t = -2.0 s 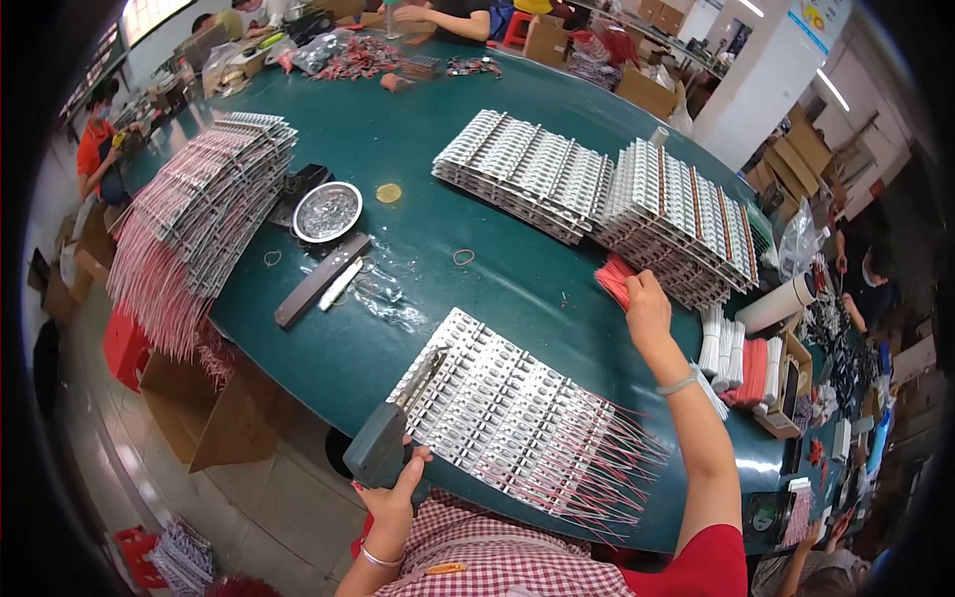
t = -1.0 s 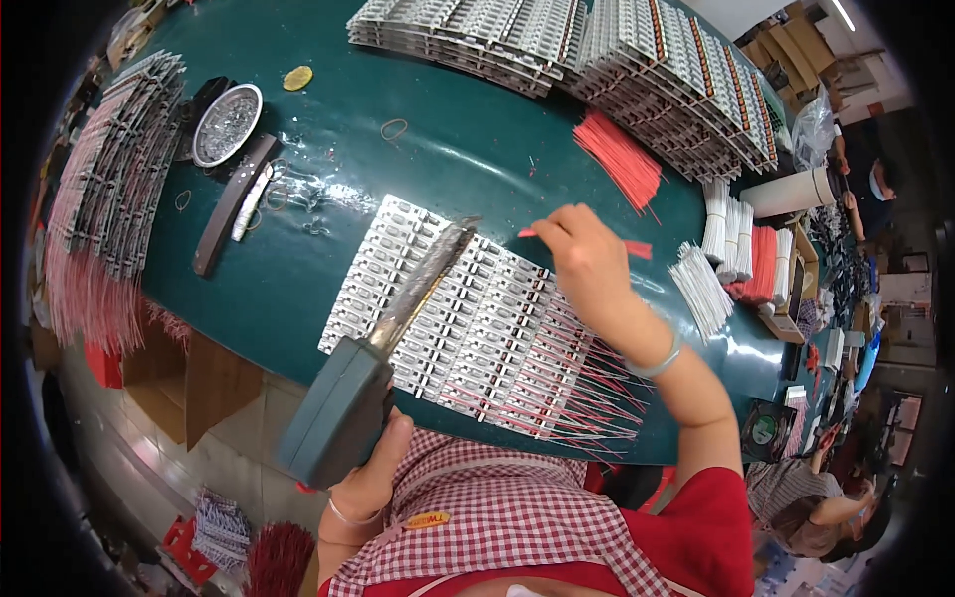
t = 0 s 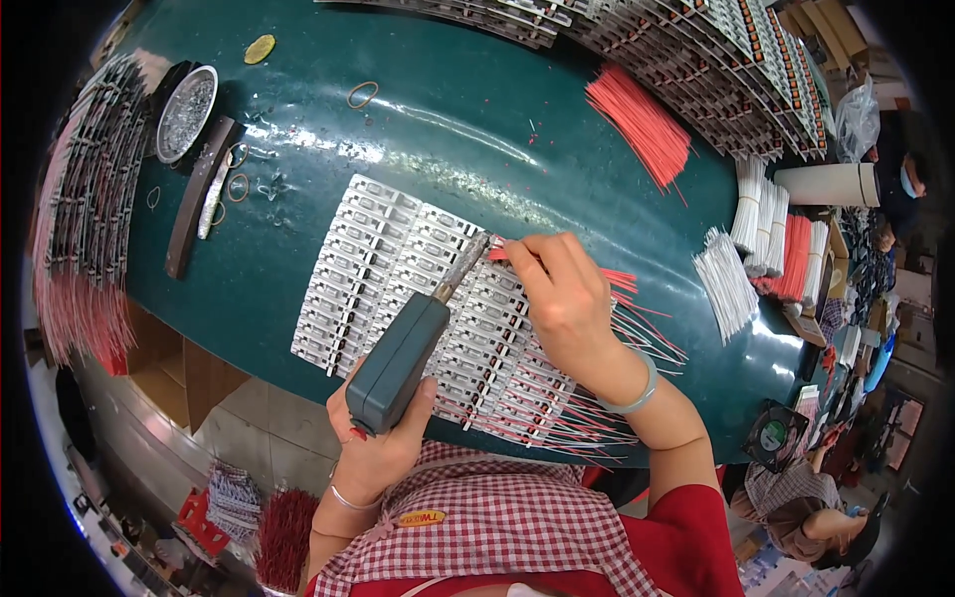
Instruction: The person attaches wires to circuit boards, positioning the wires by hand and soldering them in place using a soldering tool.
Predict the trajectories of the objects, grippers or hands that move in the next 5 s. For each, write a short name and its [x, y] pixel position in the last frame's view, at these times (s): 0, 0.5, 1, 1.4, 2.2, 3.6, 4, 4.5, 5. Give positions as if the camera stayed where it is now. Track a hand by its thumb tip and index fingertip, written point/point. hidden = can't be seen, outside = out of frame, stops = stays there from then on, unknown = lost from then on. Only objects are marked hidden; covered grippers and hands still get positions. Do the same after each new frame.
dark green soldering gun: [410, 340] [416, 342] [397, 358] [403, 359] [385, 373] [399, 378] [404, 375] [385, 388] [401, 387]
small bunch of red wires: [564, 269] [563, 268] [562, 269] [557, 279] [556, 279] [549, 291] [548, 294] [547, 299] [542, 305]
left hand: [431, 381]/[415, 365] [430, 382]/[418, 367] [420, 395]/[406, 378] [423, 397]/[407, 378] [411, 409]/[394, 391] [416, 414]/[403, 395] [420, 411]/[409, 394] [409, 420]/[393, 400] [416, 420]/[401, 399]
right hand: [528, 280]/[517, 244] [525, 280]/[517, 244] [526, 279]/[517, 245] [519, 293]/[511, 258] [520, 292]/[505, 256] [510, 303]/[503, 271] unknown

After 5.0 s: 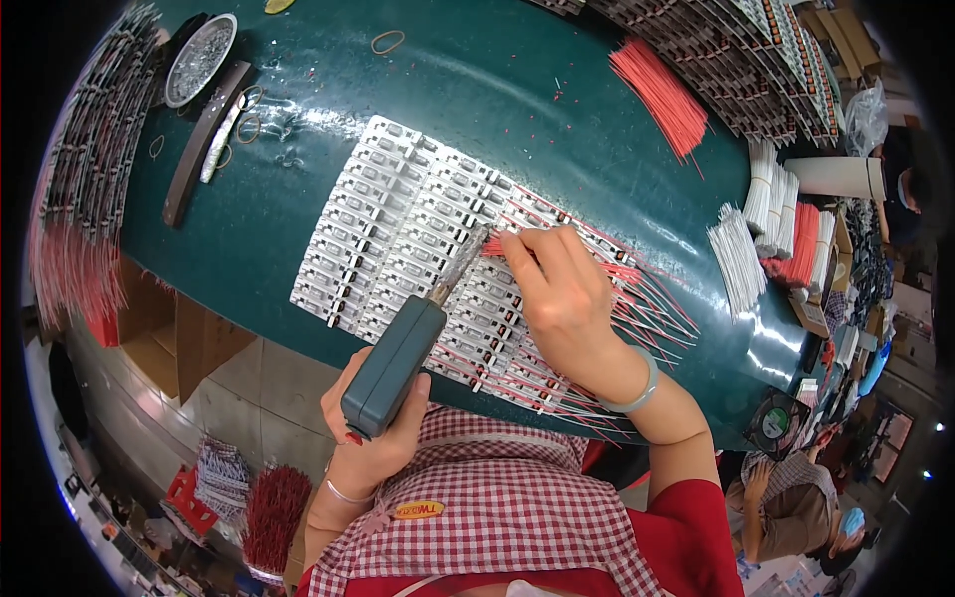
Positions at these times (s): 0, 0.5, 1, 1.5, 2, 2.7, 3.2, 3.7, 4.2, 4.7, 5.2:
dark green soldering gun: [407, 345] [390, 355] [396, 359] [390, 365] [386, 373] [387, 379] [386, 385] [392, 382] [379, 395] [388, 390] [371, 401]
small bunch of red wires: [561, 261] [562, 260] [554, 271] [554, 270] [548, 287] [546, 287] [543, 297] [540, 300] [537, 306] stops
left hand: [421, 381]/[406, 357] [414, 388]/[395, 362] [412, 393]/[397, 368] [408, 397]/[393, 376] [403, 402]/[391, 386] [402, 409]/[391, 390] [401, 414]/[388, 394] [404, 414]/[392, 393] [397, 422]/[383, 399] [398, 421]/[386, 399] [392, 426]/[380, 408]
right hand: [520, 273]/[515, 237] [524, 274]/[512, 237] [517, 287]/[508, 248] [514, 287]/[506, 250] [519, 295]/[500, 264] [508, 302]/[501, 267] [510, 307]/[493, 276] [507, 308]/[490, 275] [499, 321]/[491, 286] stops

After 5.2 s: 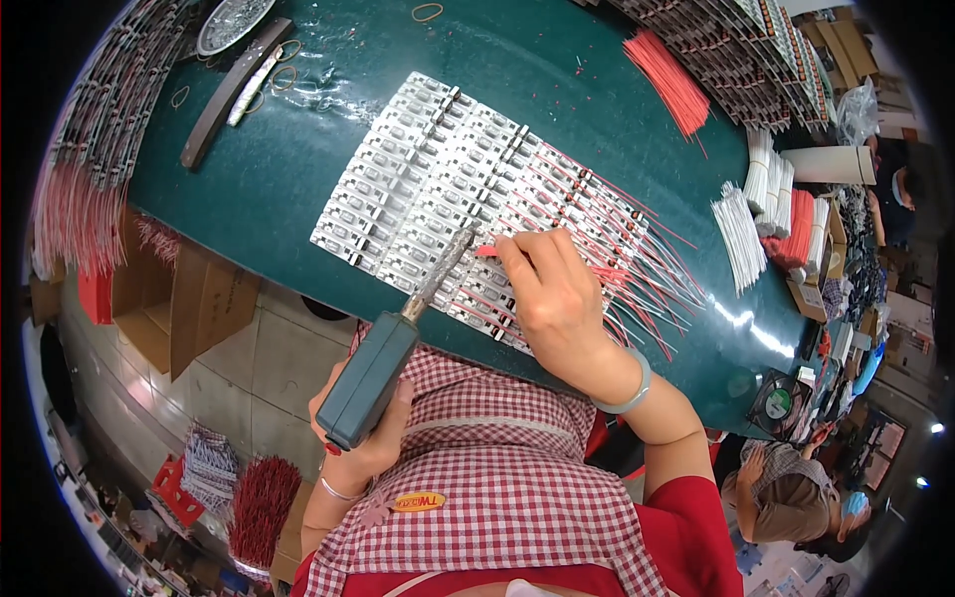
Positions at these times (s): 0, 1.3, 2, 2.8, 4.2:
dark green soldering gun: [382, 358] [381, 367] [390, 367] [376, 381] [328, 334]
small bunch of red wires: [554, 264] [550, 278] [545, 287] [537, 299] [668, 131]
left hand: [402, 387]/[391, 366] [401, 395]/[389, 375] [402, 398]/[391, 381] [394, 407]/[382, 387] [361, 365]/[329, 331]
right hand: [518, 278]/[508, 238] [515, 284]/[499, 254] [508, 290]/[495, 263] [505, 305]/[487, 279] [635, 120]/[626, 107]

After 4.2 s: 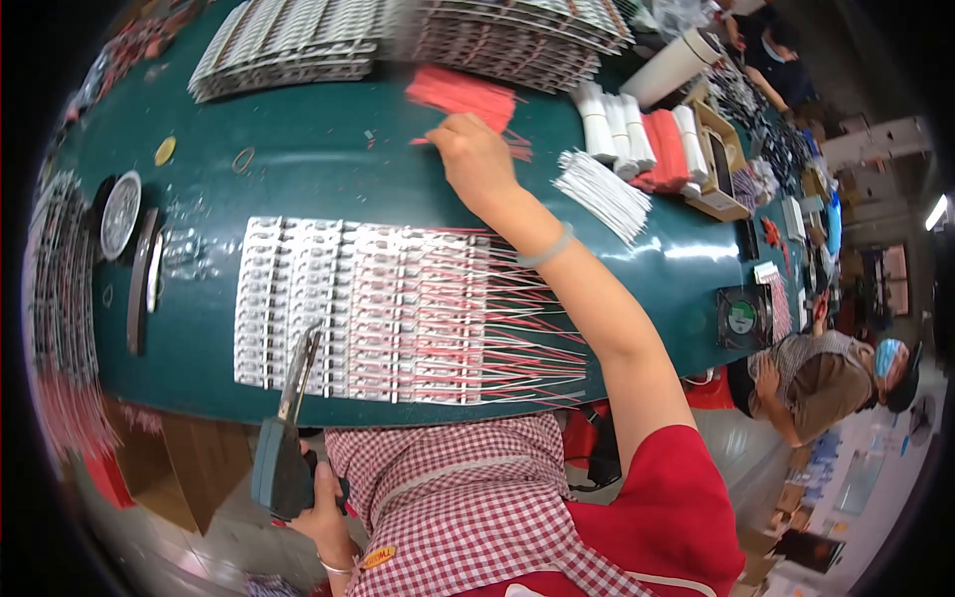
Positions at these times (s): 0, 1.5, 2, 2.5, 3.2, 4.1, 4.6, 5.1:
dark green soldering gun: [284, 448] [124, 495] [252, 385] [306, 351] [313, 341] [310, 367] [322, 362] [312, 372]
small bunch of white wires: hidden [524, 162] [428, 234] [424, 241] hidden [423, 240] [423, 249] [424, 248]
left hand: [318, 463]/[284, 445] [175, 519]/[125, 484] [297, 417]/[251, 379] [329, 381]/[312, 369] [330, 373]/[316, 360] [335, 395]/[318, 379] [341, 394]/[324, 375] [335, 401]/[317, 382]
right hand: [442, 151]/[429, 146] [500, 197]/[497, 191] [397, 246]/[380, 234] [403, 259]/[382, 235] unknown

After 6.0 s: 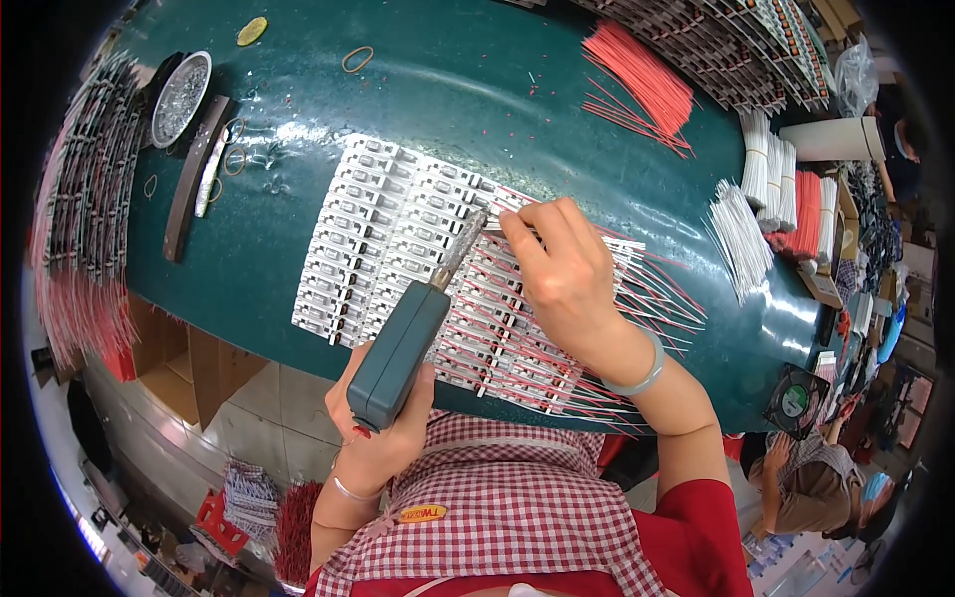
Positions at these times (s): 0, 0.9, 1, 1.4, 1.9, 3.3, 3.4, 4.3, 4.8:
dark green soldering gun: [412, 331] [389, 354] [396, 351] [413, 347] [389, 365] [408, 358] [410, 358] [385, 371] [396, 373]
small bunch of white wires: [566, 237] [557, 249] [557, 250] [558, 249] [556, 255] [551, 264] [551, 265] [551, 266] [546, 280]
left hand: [424, 371]/[413, 350] [414, 387]/[395, 365] [416, 385]/[399, 364] [419, 384]/[406, 364] [411, 396]/[393, 371] [424, 393]/[409, 374] [421, 391]/[407, 374] [411, 399]/[393, 377] [412, 404]/[398, 386]
right hand: [519, 252]/[512, 218] [517, 264]/[507, 231] [515, 264]/[505, 232] [515, 265]/[506, 231] [519, 266]/[504, 235] [505, 276]/[499, 245] [503, 275]/[499, 245] [513, 272]/[495, 246] [506, 294]/[494, 262]

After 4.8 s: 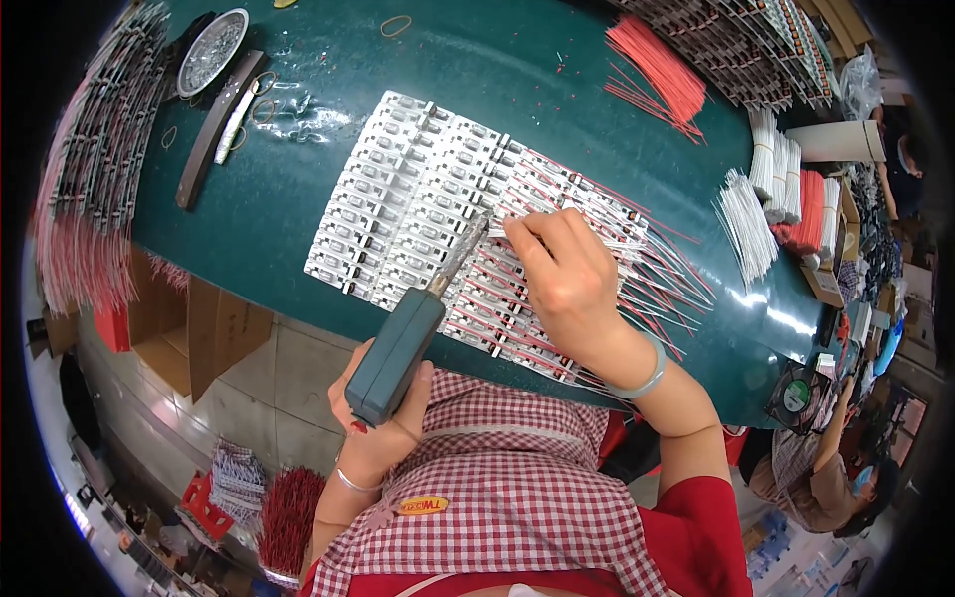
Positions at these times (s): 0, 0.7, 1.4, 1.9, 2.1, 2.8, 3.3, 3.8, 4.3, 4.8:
dark green soldering gun: [407, 334] [382, 354] [407, 348] [414, 346] [390, 359] [404, 361] [393, 376] [397, 375] [406, 375] [397, 383]
small bunch of white wires: [566, 245] [565, 245] [558, 256] [558, 256] [558, 257] [553, 269] [554, 271] [549, 280] stops
left hand: [421, 369]/[408, 347] [413, 378]/[397, 359] [418, 379]/[407, 359] [418, 378]/[409, 364] [414, 386]/[401, 365] [417, 392]/[405, 371] [411, 402]/[400, 378] [413, 402]/[401, 380] [417, 405]/[406, 387] [413, 408]/[401, 387]
right hand: [525, 258]/[516, 223] [529, 253]/[511, 224] [521, 265]/[504, 234] [513, 268]/[509, 236] [514, 268]/[510, 237] [511, 280]/[502, 248] [510, 284]/[504, 248] [510, 290]/[494, 259] stops

